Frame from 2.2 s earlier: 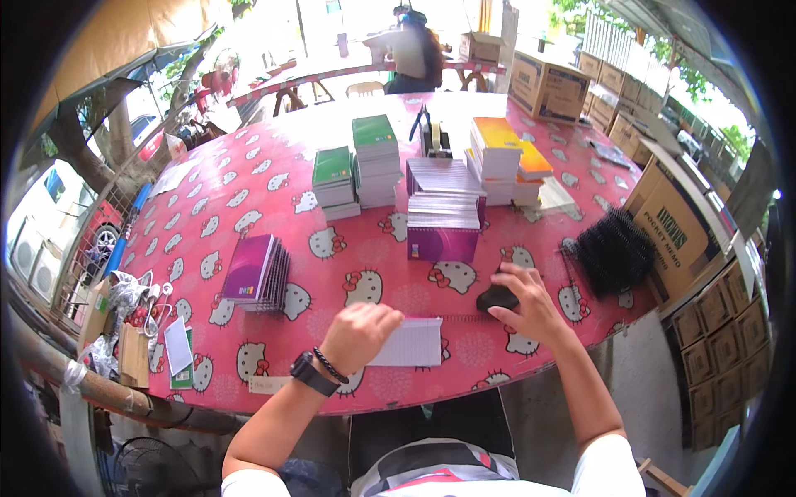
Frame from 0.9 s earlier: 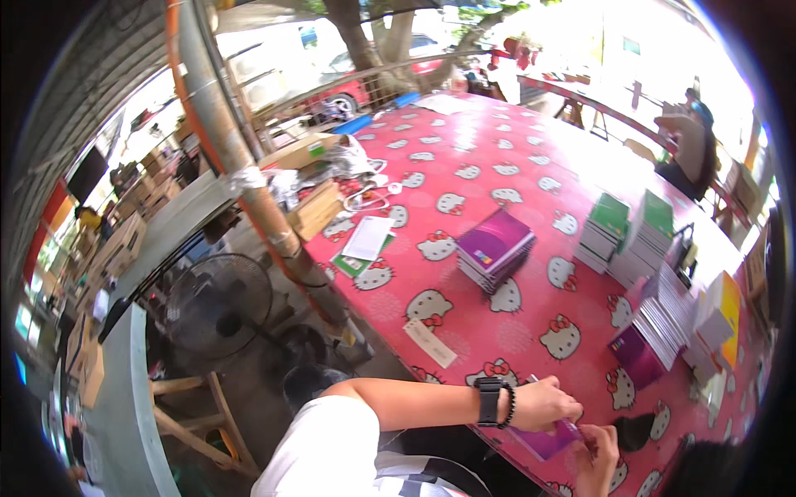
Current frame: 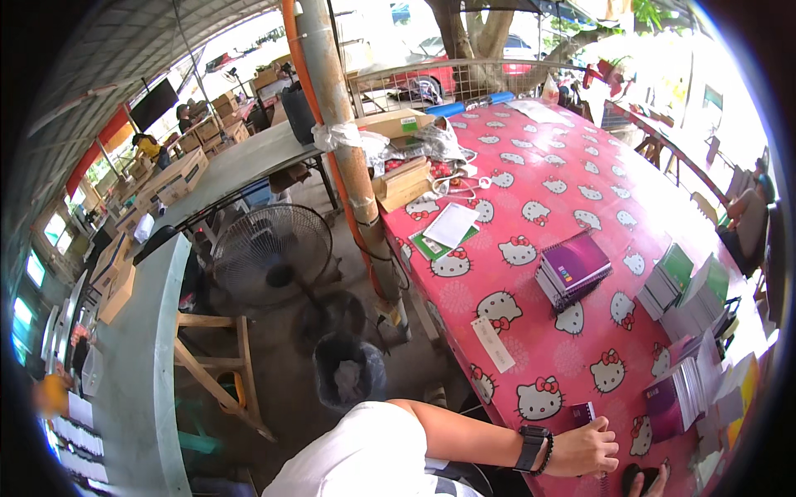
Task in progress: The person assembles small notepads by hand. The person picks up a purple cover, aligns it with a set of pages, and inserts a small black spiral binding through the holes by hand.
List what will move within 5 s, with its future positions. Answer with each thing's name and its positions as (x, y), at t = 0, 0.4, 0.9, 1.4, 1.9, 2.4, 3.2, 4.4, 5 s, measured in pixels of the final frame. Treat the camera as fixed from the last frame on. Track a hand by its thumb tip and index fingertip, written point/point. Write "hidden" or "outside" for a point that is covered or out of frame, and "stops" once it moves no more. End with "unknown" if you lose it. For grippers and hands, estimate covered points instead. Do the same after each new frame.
black rubber pad: (638, 480) (636, 474) (609, 478) (609, 469) (615, 455) (613, 444) (628, 439) (644, 483) (644, 483)
purple notepad: (585, 429) (592, 427) (589, 448) (588, 452) (589, 455) (597, 437) (604, 437) (620, 450) (606, 442)
black spiral coil: hidden hidden (597, 463) (595, 468) (600, 467) (592, 477) (601, 453) (615, 447) (598, 433)
left hand: (601, 471)/(603, 466) (589, 483)/(599, 465) (580, 467)/(591, 449) (585, 466)/(610, 442) (586, 464)/(625, 428) (577, 436)/(596, 411) (589, 425)/(595, 410) (598, 443)/(606, 433) (595, 445)/(604, 433)
right hand: (634, 475)/(657, 466) (624, 474)/(653, 462) (607, 471)/(615, 453) (612, 471)/(614, 456) (617, 458)/(616, 449) (618, 451)/(610, 439) (616, 446)/(633, 434) (610, 447)/(629, 436) (599, 441)/(615, 439)

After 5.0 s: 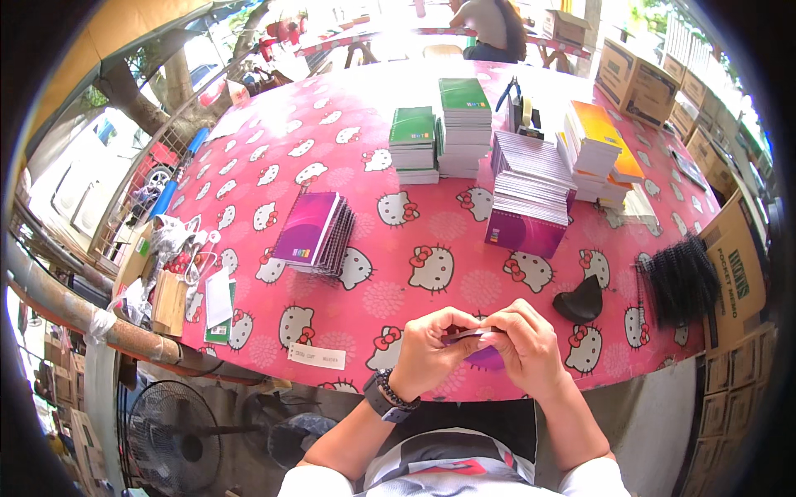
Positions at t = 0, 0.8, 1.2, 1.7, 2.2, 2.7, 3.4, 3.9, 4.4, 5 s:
black rubber pad: (580, 301) (580, 303) (581, 302) (598, 300) (611, 301) (611, 301) (611, 301) (611, 301) (600, 302) (565, 327)
purple notepad: (475, 347) (322, 217) (320, 212) (314, 218) stops
purple notepad: (524, 234) (524, 234) (524, 234) (524, 234) (534, 234) (495, 312) (491, 334) (484, 332) (479, 338) (467, 337)
black spiral coil: hidden hidden hidden hidden hidden (612, 309) (553, 335) (550, 338) (554, 364) (548, 366)
left hand: (483, 341)/(479, 325) (346, 209)/(306, 174) (341, 234)/(302, 184) (454, 207)/(448, 177) (534, 217)/(540, 213) (489, 304)/(509, 296) (486, 331)/(510, 321) (504, 342)/(516, 323) (522, 359)/(525, 344) (514, 364)/(517, 349)
right hand: (476, 342)/(489, 325) (560, 315)/(574, 291) (560, 314)/(575, 290) (566, 305)/(586, 290) (641, 293)/(646, 290) (607, 312)/(611, 287) (538, 342)/(536, 327) (542, 337)/(541, 315) (583, 318)/(607, 288) (555, 349)/(545, 319)

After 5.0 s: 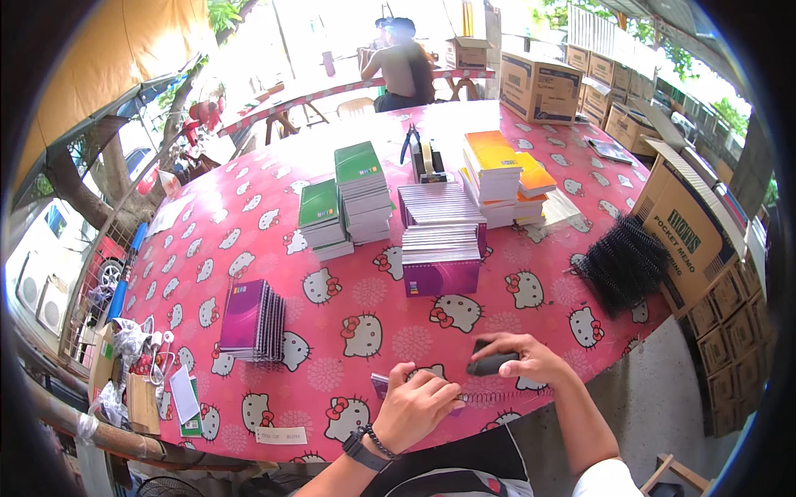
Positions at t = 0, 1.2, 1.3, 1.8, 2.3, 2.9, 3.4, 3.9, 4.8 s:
black rubber pad: (491, 360) (453, 369) (459, 372) (432, 383) (415, 376) (441, 342) (441, 342) (441, 342) (498, 323)
purple notepad: (407, 391) (421, 389) (419, 392) (409, 389) (416, 395) (429, 385) (425, 394) (413, 395) (247, 313)
black spiral coil: (493, 396) (451, 394) (468, 396) (457, 403) (448, 400) (443, 368) (427, 373) (414, 382) hidden
left hand: (458, 404)/(456, 391) (416, 397)/(392, 373) (416, 396)/(391, 374) (419, 400)/(394, 378) (420, 399)/(395, 378) (420, 375)/(414, 365) (419, 380)/(409, 372) (407, 386)/(394, 378) (224, 332)/(207, 321)
right hand: (492, 380)/(478, 355) (456, 382)/(448, 361) (495, 378)/(449, 377) (445, 390)/(425, 384) (415, 396)/(413, 365) (429, 375)/(429, 357) (416, 378)/(425, 366) (409, 393)/(404, 371) (491, 351)/(508, 311)

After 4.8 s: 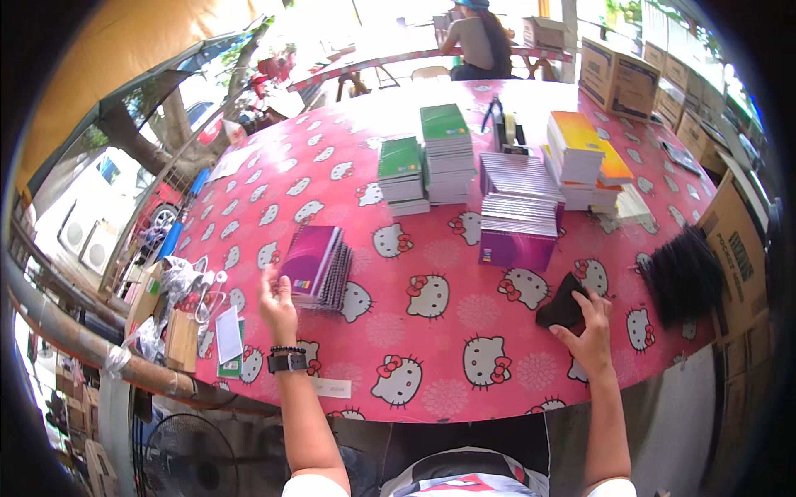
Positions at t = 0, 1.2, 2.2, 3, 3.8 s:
purple notepad: (516, 250) (486, 319) (488, 354) (478, 350) (460, 359)
black spiral coil: hidden hidden (558, 339) (533, 354) (527, 382)
left hand: (283, 277)/(266, 265) (475, 313)/(485, 304) (469, 358)/(498, 347) (470, 358)/(490, 350) (509, 382)/(507, 363)
right hand: (549, 334)/(572, 296) (635, 289)/(644, 280) (542, 345)/(540, 325) (519, 359)/(518, 345) (547, 321)/(562, 286)

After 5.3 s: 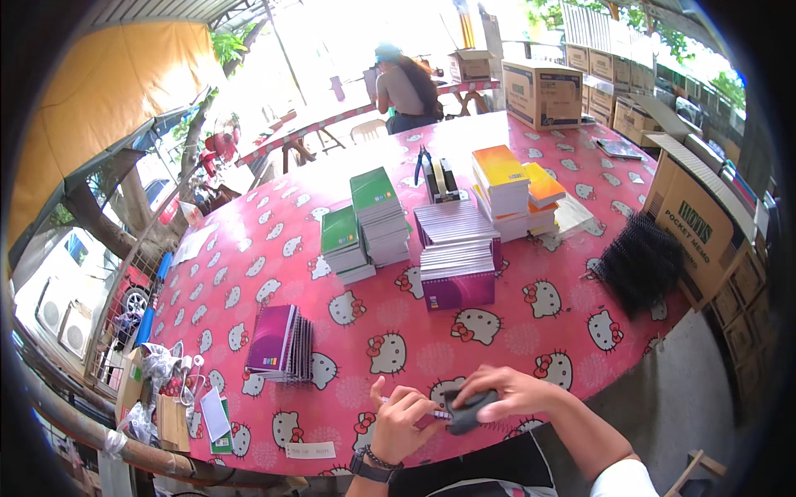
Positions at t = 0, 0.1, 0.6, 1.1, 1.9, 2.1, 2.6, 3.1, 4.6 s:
black rubber pad: (469, 409) (472, 390) (458, 387) (444, 381) (458, 364) stops
purple notepad: (429, 411) (433, 414) (435, 415) (436, 404) (437, 401) (436, 406) (433, 409) (432, 414) (381, 380)
black spiral coil: (494, 416) (493, 417) (476, 423) (468, 406) (443, 391) (444, 397) (447, 404) (438, 402) (413, 371)
left hand: (443, 422)/(435, 412) (444, 423)/(436, 408) (444, 415)/(400, 368) (428, 412)/(411, 400) (432, 399)/(430, 387) (430, 403)/(429, 390) (431, 411)/(428, 400) (429, 407)/(421, 405) (357, 381)/(342, 362)
right hand: (478, 423)/(461, 407) (468, 406)/(465, 387) (455, 403)/(456, 379) (447, 397)/(444, 377) (450, 400)/(446, 387) (441, 405)/(439, 385) (431, 415)/(438, 396) (427, 410)/(438, 397) (417, 391)/(423, 354)

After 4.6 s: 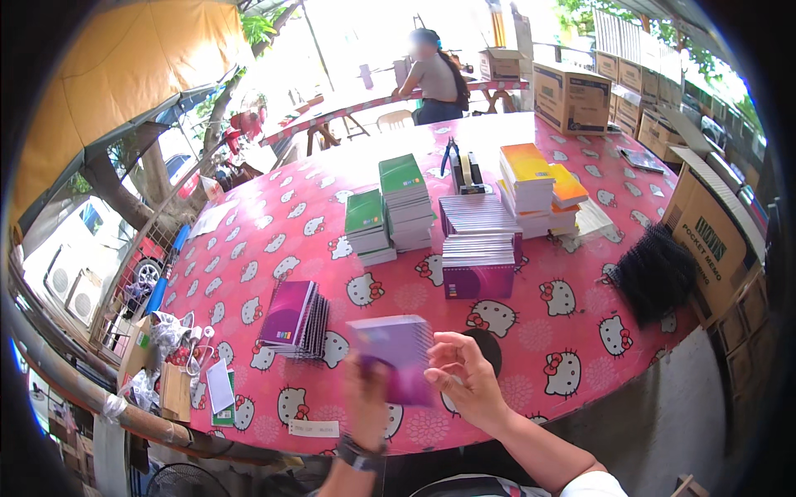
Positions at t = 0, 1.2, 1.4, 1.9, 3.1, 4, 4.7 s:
purple notepad: (396, 359) (290, 300) (288, 304) (291, 303) (284, 308) stops
purple notepad: (478, 282) (478, 282) (473, 282) (474, 281) (446, 352) (433, 349) (436, 351)
black spiral coil: hidden hidden hidden hidden hidden (622, 283) (512, 350)
left hand: (370, 359)/(358, 339) (313, 314)/(274, 286) (320, 317)/(290, 281) (318, 302)/(281, 268) (464, 362)/(484, 345) (458, 354)/(473, 345) (466, 357)/(469, 348)
right hand: (429, 374)/(439, 337) (502, 269)/(499, 260) (487, 269)/(488, 259) (493, 265)/(493, 258) (580, 307)/(585, 298) (627, 292)/(629, 285) (510, 356)/(504, 343)

